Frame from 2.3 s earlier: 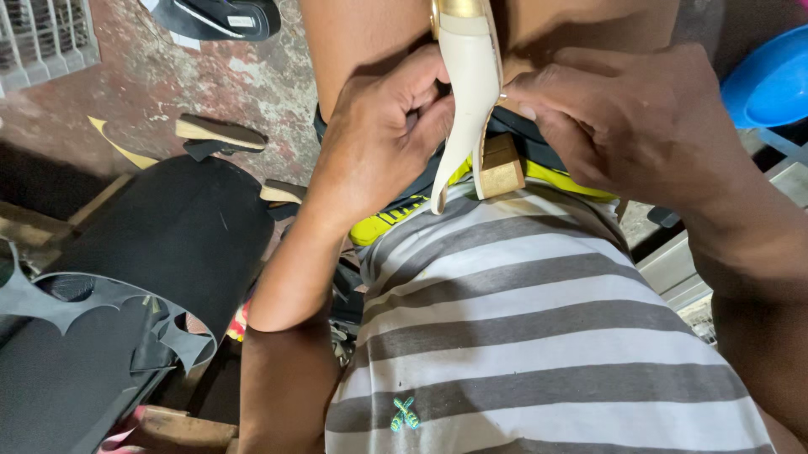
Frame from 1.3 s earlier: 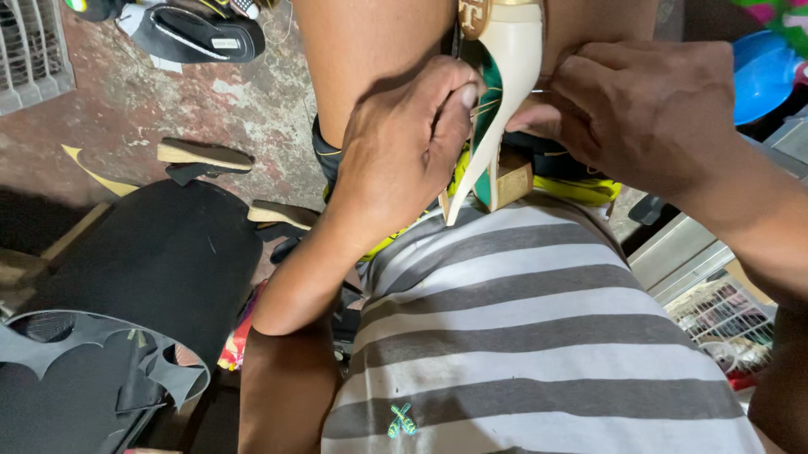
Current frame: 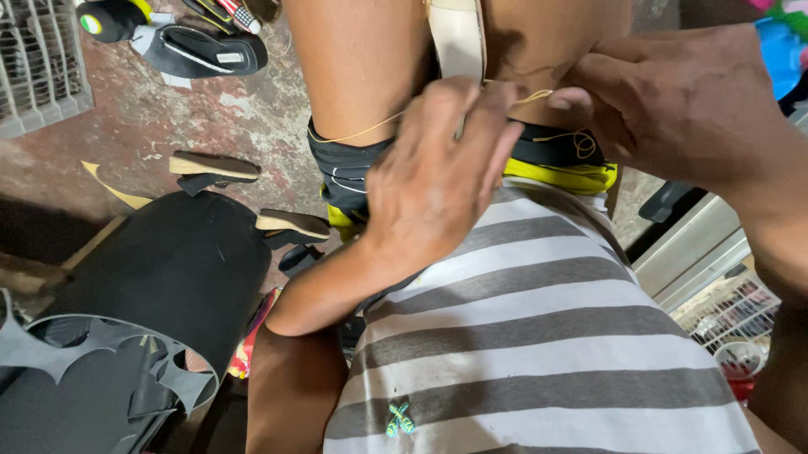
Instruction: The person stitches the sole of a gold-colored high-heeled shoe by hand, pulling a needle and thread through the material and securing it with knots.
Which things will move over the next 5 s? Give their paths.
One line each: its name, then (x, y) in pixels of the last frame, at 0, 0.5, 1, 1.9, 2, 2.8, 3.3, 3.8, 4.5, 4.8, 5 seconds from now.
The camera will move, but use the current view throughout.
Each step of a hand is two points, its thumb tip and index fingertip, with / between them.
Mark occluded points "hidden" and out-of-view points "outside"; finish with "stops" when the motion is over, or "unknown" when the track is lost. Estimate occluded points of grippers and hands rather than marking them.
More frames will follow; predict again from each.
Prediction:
cream and gold high-heeled shoe: (460, 63) (464, 47) (461, 40) (467, 75) (465, 82) (460, 79) (452, 67) (434, 70) (426, 103) (422, 111) (429, 117)
stitching awl with wooden handle: hidden (561, 77) (553, 77) (562, 103) (525, 118) (508, 121) (543, 126) (522, 136) hidden hidden hidden
tan sewing thread: (530, 97) (539, 84) (538, 84) (470, 95) (447, 94) (445, 90) (435, 92) (465, 128) (586, 4) (562, 62) (571, 79)
left hand: (524, 126)/(510, 87) (519, 99)/(517, 63) (522, 100)/(523, 71) (447, 99)/(444, 93) (427, 109)/(416, 85) (395, 117)/(395, 67) (378, 105)/(378, 56) (459, 132)/(478, 72) (473, 166)/(453, 41) (480, 169)/(458, 51) (483, 167)/(458, 38)
right hand: (576, 91)/(584, 77) (561, 96)/(605, 73) (557, 89)/(596, 76) (499, 112)/(520, 86) (477, 130)/(494, 98) (479, 130)/(487, 92) (501, 124)/(504, 87) (543, 148)/(539, 136) outside outside outside

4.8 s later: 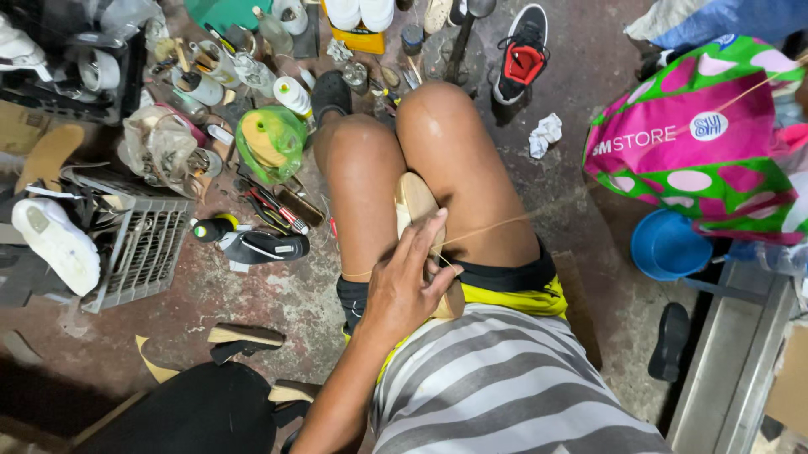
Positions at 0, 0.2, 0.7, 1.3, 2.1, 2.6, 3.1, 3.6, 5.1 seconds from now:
cream and gold high-heeled shoe: (424, 237) (428, 240) (439, 239) (443, 241) (442, 236) (446, 241) (443, 244) (439, 247) (448, 260)
stitching awl with wooden handle: hidden hidden hidden (478, 247) (470, 238) (480, 252) (497, 259) (515, 265) (501, 217)
tan sewing thread: (518, 219) (514, 226) (510, 220) (523, 223) (408, 244) (432, 255) (514, 238) (545, 221) (490, 259)
left hand: (460, 270)/(440, 209) (461, 269)/(440, 204) (464, 257)/(432, 190) (428, 256)/(415, 233) (364, 249)/(360, 242) (441, 258)/(413, 265) (437, 254)/(409, 264) (421, 260)/(405, 277) (439, 269)/(411, 275)
right hand: (743, 104)/(736, 99) (609, 164)/(592, 149) (489, 265)/(473, 220) (443, 266)/(461, 200) (440, 264)/(446, 208) (447, 273)/(454, 212) (479, 298)/(486, 216) (492, 267)/(500, 264) (485, 227)/(495, 245)

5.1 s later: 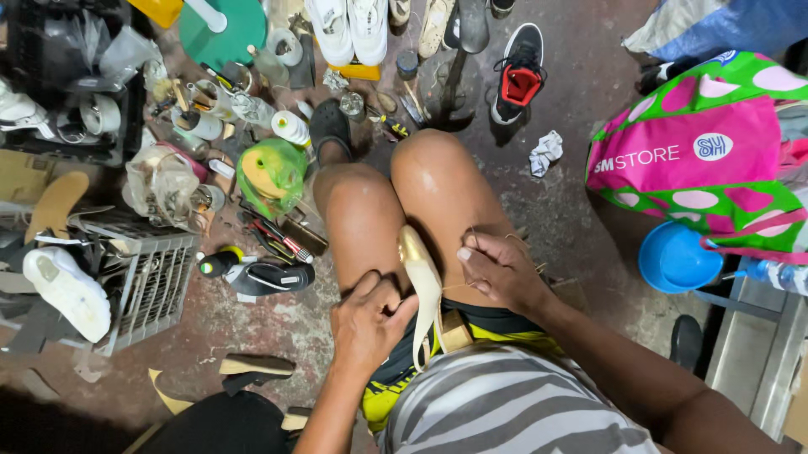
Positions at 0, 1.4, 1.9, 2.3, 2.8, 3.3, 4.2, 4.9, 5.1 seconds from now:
cream and gold high-heeled shoe: (425, 288) (364, 274) (352, 281) (324, 276) (328, 266) (320, 272) stops
stitching awl with wooden handle: (477, 242) (646, 233) (522, 209) (578, 148) (473, 119) (404, 100) (399, 119) stops
tan sewing thread: (467, 285) (449, 301) (459, 293) (440, 306) (440, 275) (449, 257) (440, 284) (441, 289) (443, 295)
left hand: (418, 297)/(390, 305) (322, 274)/(334, 274) (312, 289)/(325, 276) (286, 286)/(300, 272) (286, 265)/(303, 254) (275, 271)/(298, 249) (281, 273)/(298, 260) stops
right hand: (462, 253)/(473, 271) (659, 213)/(633, 217) (524, 213)/(513, 199) (570, 151)/(541, 128) (433, 109)/(407, 94) (393, 98)/(382, 106) (392, 129)/(389, 138) stops

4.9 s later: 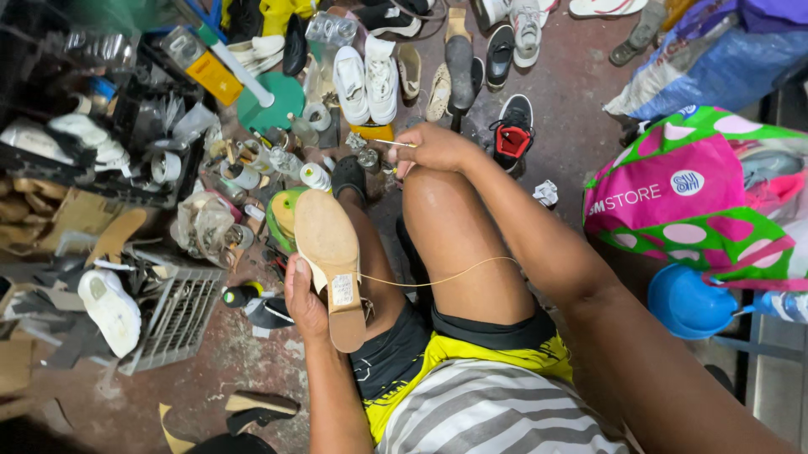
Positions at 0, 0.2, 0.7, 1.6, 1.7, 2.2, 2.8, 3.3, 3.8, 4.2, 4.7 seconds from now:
cream and gold high-heeled shoe: (333, 265) (334, 264) (334, 267) (341, 267) (339, 266) (321, 268) (343, 268) (356, 266) (361, 267) (353, 313) (317, 248)
stitching awl with wooden handle: (401, 148) (402, 149) (390, 145) (398, 144) (398, 143) (395, 134) (389, 159) (440, 160) (442, 146) (435, 146) (467, 132)
tan sewing thread: (436, 281) (437, 286) (434, 288) (443, 295) (439, 291) (427, 282) (429, 296) (445, 302) (462, 291) (471, 283) (440, 262)
left hand: (297, 260)/(315, 247) (298, 260)/(315, 244) (300, 261)/(318, 246) (306, 266)/(321, 254) (306, 267)/(321, 257) (285, 270)/(300, 260) (310, 269)/(323, 262) (328, 255)/(337, 254) (326, 267)/(338, 255) (317, 317)/(332, 292) (274, 249)/(290, 219)
right hand: (396, 156)/(393, 161) (394, 158)/(392, 163) (390, 153)/(388, 162) (392, 152)/(390, 159) (392, 152)/(392, 159) (399, 146)/(393, 154) (390, 163)/(386, 179) (445, 166)/(438, 182) (447, 153)/(440, 167) (438, 146)/(432, 163) (466, 139)/(463, 143)

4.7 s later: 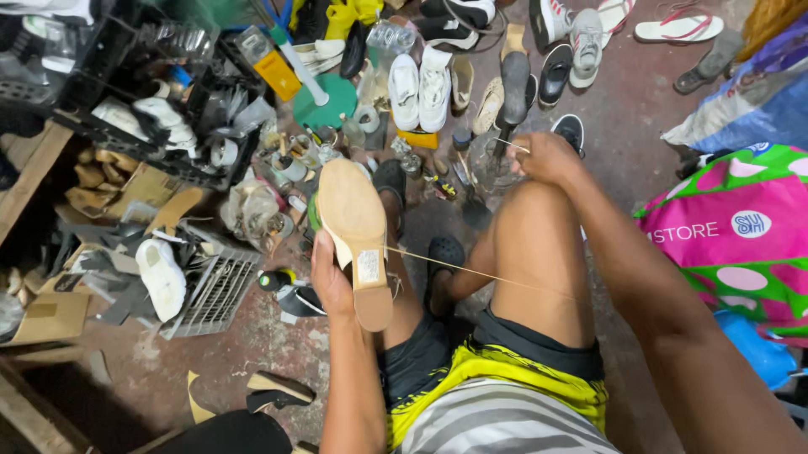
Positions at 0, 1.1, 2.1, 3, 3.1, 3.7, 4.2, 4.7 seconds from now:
cream and gold high-heeled shoe: (359, 240) (402, 219) (413, 215) (399, 219) (396, 221) (378, 219) (330, 227) (340, 227)
stitching awl with wooden handle: (520, 149) (500, 189) (495, 183) (495, 182) (490, 171) (533, 162) (620, 212) (496, 196)
tan sewing thread: (473, 271) (477, 268) (497, 279) (482, 262) (483, 260) (479, 256) (450, 281) (464, 273)
left hand: (320, 234)/(339, 209) (363, 202)/(390, 190) (378, 195)/(402, 180) (362, 200)/(388, 183) (358, 204)/(384, 184) (343, 215)/(357, 200) (298, 235)/(312, 217) (306, 230)/(315, 210)
right hand: (517, 156)/(514, 159) (489, 194)/(495, 190) (488, 189)/(491, 185) (487, 188)/(496, 187) (491, 176)/(493, 172) (532, 158)/(523, 156) (619, 193)/(617, 199) (498, 197)/(495, 189)

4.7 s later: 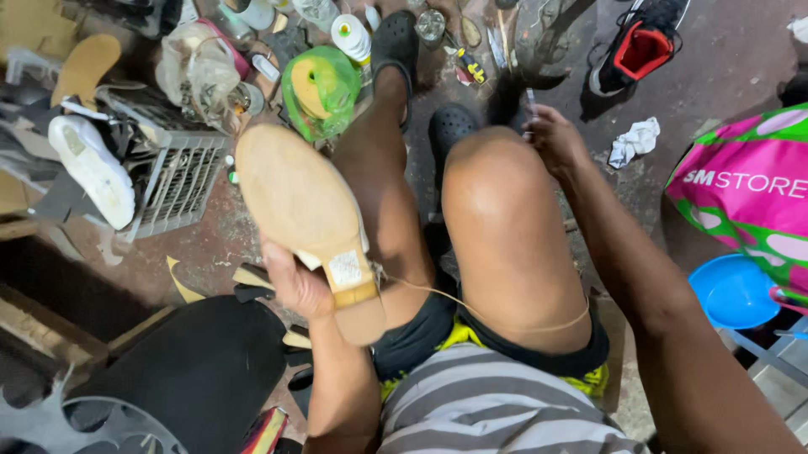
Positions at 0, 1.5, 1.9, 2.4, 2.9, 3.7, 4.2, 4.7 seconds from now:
cream and gold high-heeled shoe: (318, 230) (350, 236) (383, 234) (389, 306) (405, 310) (421, 300) (444, 292) (449, 298)
stitching awl with wooden handle: (530, 116) (511, 137) (642, 218) (429, 375) (436, 367) (435, 344) (478, 302) (482, 307)
tan sewing thread: (486, 319) (492, 297) (495, 359) (440, 379) (441, 369) (447, 343) (400, 249) (386, 255)
left hand: (267, 248)/(279, 196) (310, 238)/(309, 215) (331, 231)/(359, 204) (349, 304)/(365, 295) (371, 310)/(381, 296) (397, 300)/(406, 286) (432, 304)/(436, 288) (447, 315)/(459, 287)
right hand: (533, 119)/(531, 105) (510, 119)/(502, 122) (648, 218)/(646, 197) (405, 354)/(382, 351) (409, 342)/(391, 340) (439, 341)/(416, 327) (493, 309)/(470, 291) (501, 304)/(477, 295)

